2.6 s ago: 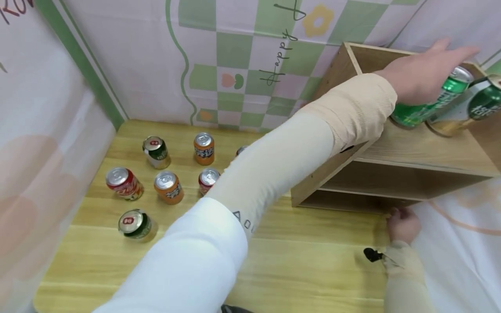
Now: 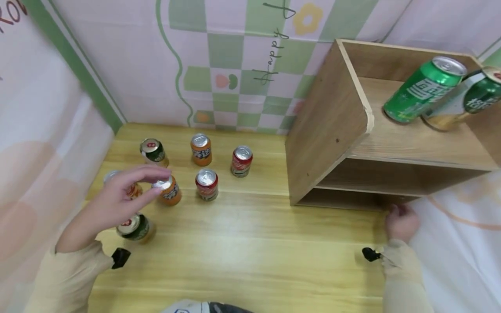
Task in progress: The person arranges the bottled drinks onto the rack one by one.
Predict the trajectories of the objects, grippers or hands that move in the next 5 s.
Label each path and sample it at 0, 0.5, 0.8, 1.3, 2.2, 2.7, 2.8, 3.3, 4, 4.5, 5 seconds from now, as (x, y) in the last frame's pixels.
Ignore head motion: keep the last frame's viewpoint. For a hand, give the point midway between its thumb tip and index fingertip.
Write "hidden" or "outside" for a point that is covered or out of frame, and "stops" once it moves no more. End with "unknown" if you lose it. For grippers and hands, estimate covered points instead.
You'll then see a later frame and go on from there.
green, white and gold can: (135, 228) (135, 228) (135, 228) (135, 228) (137, 226) (137, 228) (137, 228) (137, 227) (134, 226) (131, 217) (129, 191)
left hand: (176, 184) (136, 197) (135, 214) (150, 225) (149, 226) (150, 226) (150, 226) (151, 224) (148, 222) (145, 215) (144, 186)

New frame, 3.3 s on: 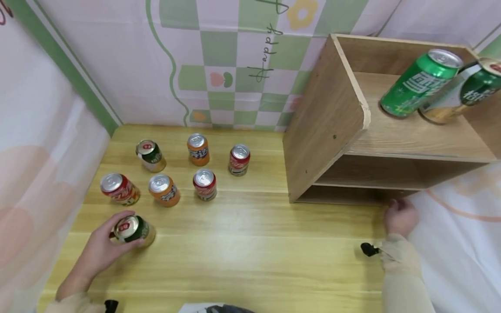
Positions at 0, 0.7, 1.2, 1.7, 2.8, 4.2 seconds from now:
green, white and gold can: (135, 230) (131, 230) (127, 221) (124, 195) (158, 145) (248, 65)
left hand: (149, 226) (146, 225) (142, 218) (140, 189) (166, 130) (265, 46)

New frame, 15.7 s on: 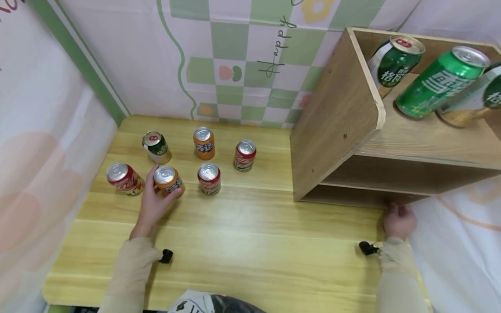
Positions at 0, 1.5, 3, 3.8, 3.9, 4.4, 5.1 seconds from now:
orange Fanta can: (168, 182) (168, 182) (168, 181) (169, 181) (169, 181) (165, 180) (173, 167)
left hand: (179, 177) (181, 177) (182, 176) (182, 176) (182, 176) (179, 174) (187, 160)

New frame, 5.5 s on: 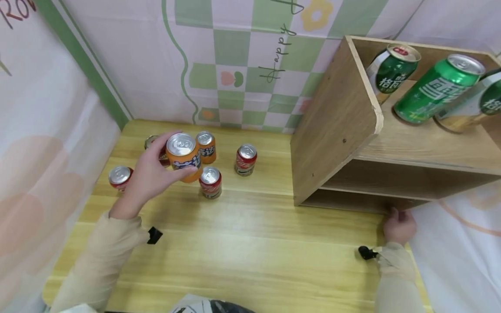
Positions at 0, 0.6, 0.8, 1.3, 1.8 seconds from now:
orange Fanta can: (184, 156) (214, 143) (226, 139) (263, 130) (320, 111)
left hand: (201, 151) (232, 137) (245, 133) (285, 124) (346, 106)

